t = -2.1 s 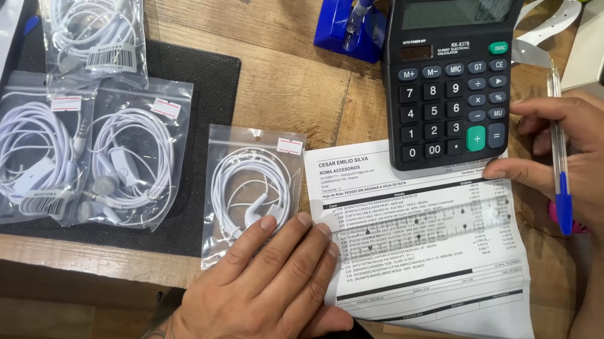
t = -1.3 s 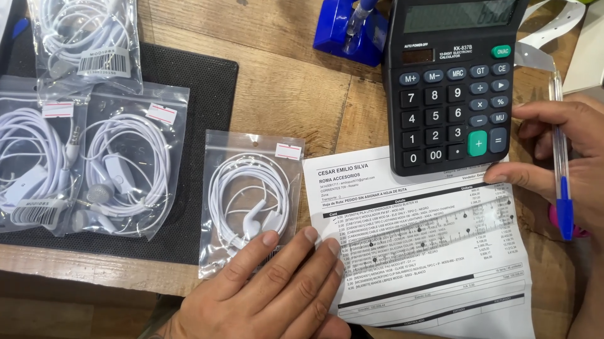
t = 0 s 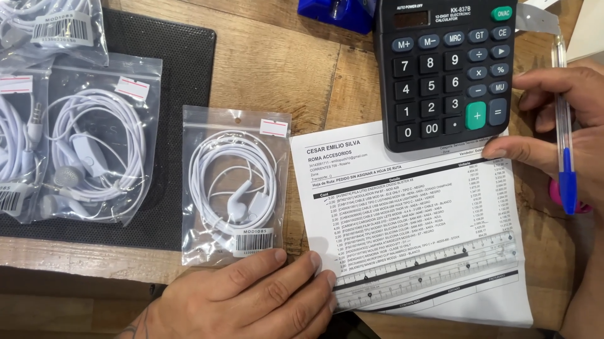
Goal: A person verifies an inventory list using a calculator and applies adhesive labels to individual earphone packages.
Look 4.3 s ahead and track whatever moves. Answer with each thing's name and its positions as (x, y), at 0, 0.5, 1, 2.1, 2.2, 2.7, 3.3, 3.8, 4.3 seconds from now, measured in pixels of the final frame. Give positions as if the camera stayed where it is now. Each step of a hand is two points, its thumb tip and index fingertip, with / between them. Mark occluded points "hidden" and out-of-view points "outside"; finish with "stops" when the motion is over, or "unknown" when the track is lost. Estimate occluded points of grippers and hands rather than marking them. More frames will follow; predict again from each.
left hand: (309, 301)/(330, 290) (309, 302)/(327, 292) (323, 307)/(327, 294) (313, 308)/(325, 291) (314, 308)/(326, 290) (307, 295)/(328, 286) (308, 299)/(328, 286) (306, 295)/(329, 286) (309, 319)/(324, 303)
right hand: (493, 151)/(520, 81) (494, 151)/(523, 81) (498, 150)/(525, 78) (499, 150)/(525, 77) (500, 151)/(525, 77) (492, 148)/(522, 78) (498, 149)/(524, 72) (494, 149)/(525, 78) (482, 151)/(506, 82)

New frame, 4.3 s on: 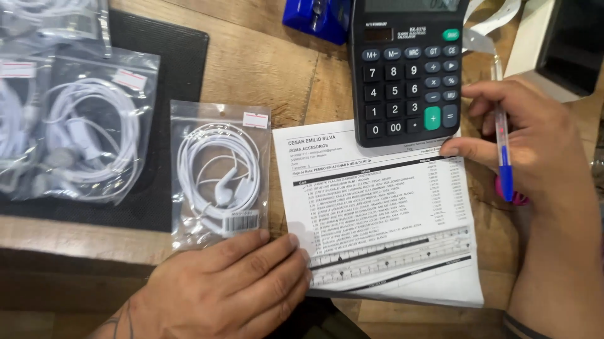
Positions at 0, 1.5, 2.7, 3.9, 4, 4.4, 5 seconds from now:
clear plastic ruler: (389, 260) (382, 245) stops
clear ballpoint pen with blue cap: (502, 129) (417, 251) (494, 252) (420, 255) (499, 261) (505, 320) (494, 314)
left hand: (292, 294)/(306, 281) (286, 315)/(305, 288) (298, 309)/(308, 287) (291, 314)/(303, 288) (290, 312)/(303, 293) (300, 309)/(312, 284) (292, 314)/(322, 275)
right hand: (444, 153)/(462, 96) (348, 252)/(348, 258) (408, 237)/(415, 239) (343, 252)/(347, 256) (384, 238)/(386, 231) (460, 271)/(463, 260) (462, 261)/(459, 253)

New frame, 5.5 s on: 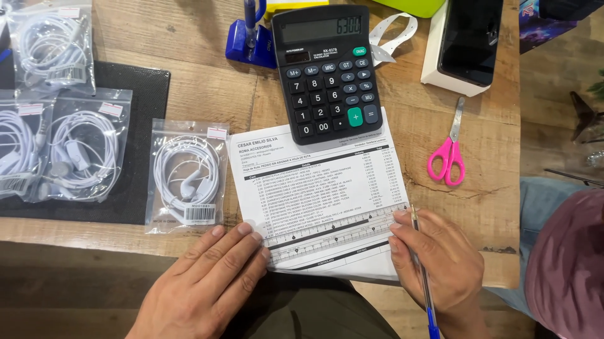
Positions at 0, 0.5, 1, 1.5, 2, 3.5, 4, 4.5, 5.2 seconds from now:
clear ballpoint pen with blue cap: (424, 278) (425, 279) (424, 279) (425, 281) (425, 281) (473, 217) (376, 133) (376, 126) (392, 106)
left hand: (240, 286)/(268, 252) (243, 282)/(267, 254) (243, 281)/(267, 254) (242, 281)/(266, 255) (244, 279)/(266, 256) (246, 281)/(265, 260) (198, 231)/(172, 191) (195, 233)/(159, 185) (193, 225)/(168, 189)
right hand: (397, 236)/(394, 227) (395, 239)/(395, 229) (397, 238)/(395, 228) (398, 240)/(395, 229) (397, 241)/(395, 231) (442, 165)/(416, 143) (354, 96)/(334, 68) (354, 91)/(341, 72) (389, 80)/(371, 70)

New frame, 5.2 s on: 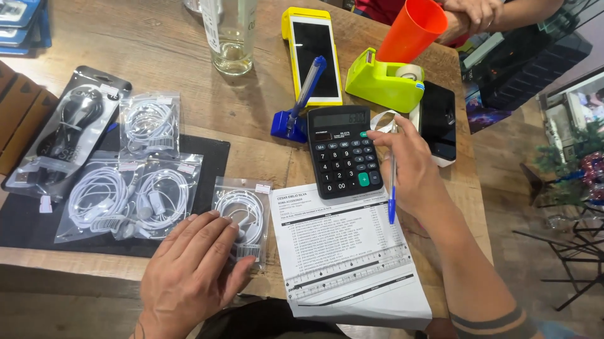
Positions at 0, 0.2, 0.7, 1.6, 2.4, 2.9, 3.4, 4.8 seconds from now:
clear ballpoint pen with blue cap: (394, 172) (387, 170) (398, 187) (383, 218) (418, 193) (398, 196) (378, 202) (443, 195)
right hand: (391, 155)/(377, 148) (390, 160)/(377, 148) (389, 165)/(380, 159) (366, 196)/(345, 188) (396, 169)/(397, 173) (378, 176)/(377, 176) (361, 184)/(358, 179) (417, 170)/(412, 166)

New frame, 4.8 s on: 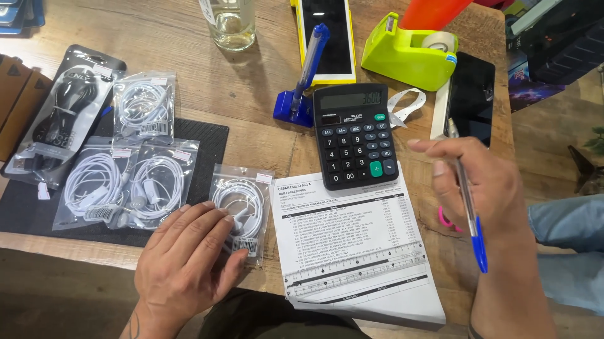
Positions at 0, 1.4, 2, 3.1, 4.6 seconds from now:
clear ballpoint pen with blue cap: (468, 196) (469, 166) (357, 207) (269, 202) (284, 206)
clear bag of white earphones: (241, 210) (239, 229) (261, 233) (254, 227) (274, 233)
left hand: (246, 251)/(232, 222) (269, 313)/(241, 244) (257, 311)/(239, 218) (246, 215)/(237, 206) (259, 219)/(256, 215)
right hand: (438, 164)/(432, 160) (439, 155)/(429, 138) (287, 209)/(286, 208) (248, 211)/(248, 206) (261, 215)/(264, 214)

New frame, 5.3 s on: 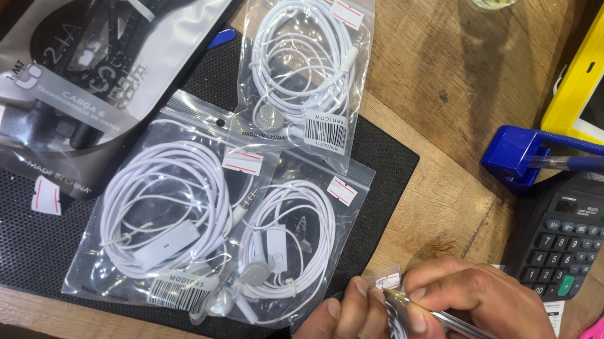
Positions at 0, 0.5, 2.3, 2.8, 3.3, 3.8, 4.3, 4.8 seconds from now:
clear ballpoint pen with blue cap: (470, 331) (477, 329) (469, 328) (494, 334) (583, 338) (579, 323) outside outside
clear bag of white earphones: (394, 320) (394, 320) hidden (391, 319) outside (462, 101) stops
clear bag of white earphones: (293, 237) (293, 237) (293, 237) (293, 237) (293, 237) (293, 237) (328, 302) outside
right hand: (409, 309)/(415, 308) (410, 301)/(416, 304) (414, 305)/(417, 312) (423, 300)/(430, 303) (458, 294)/(457, 295) (453, 280)/(450, 278) (472, 283)/(468, 283) (480, 300)/(478, 303)

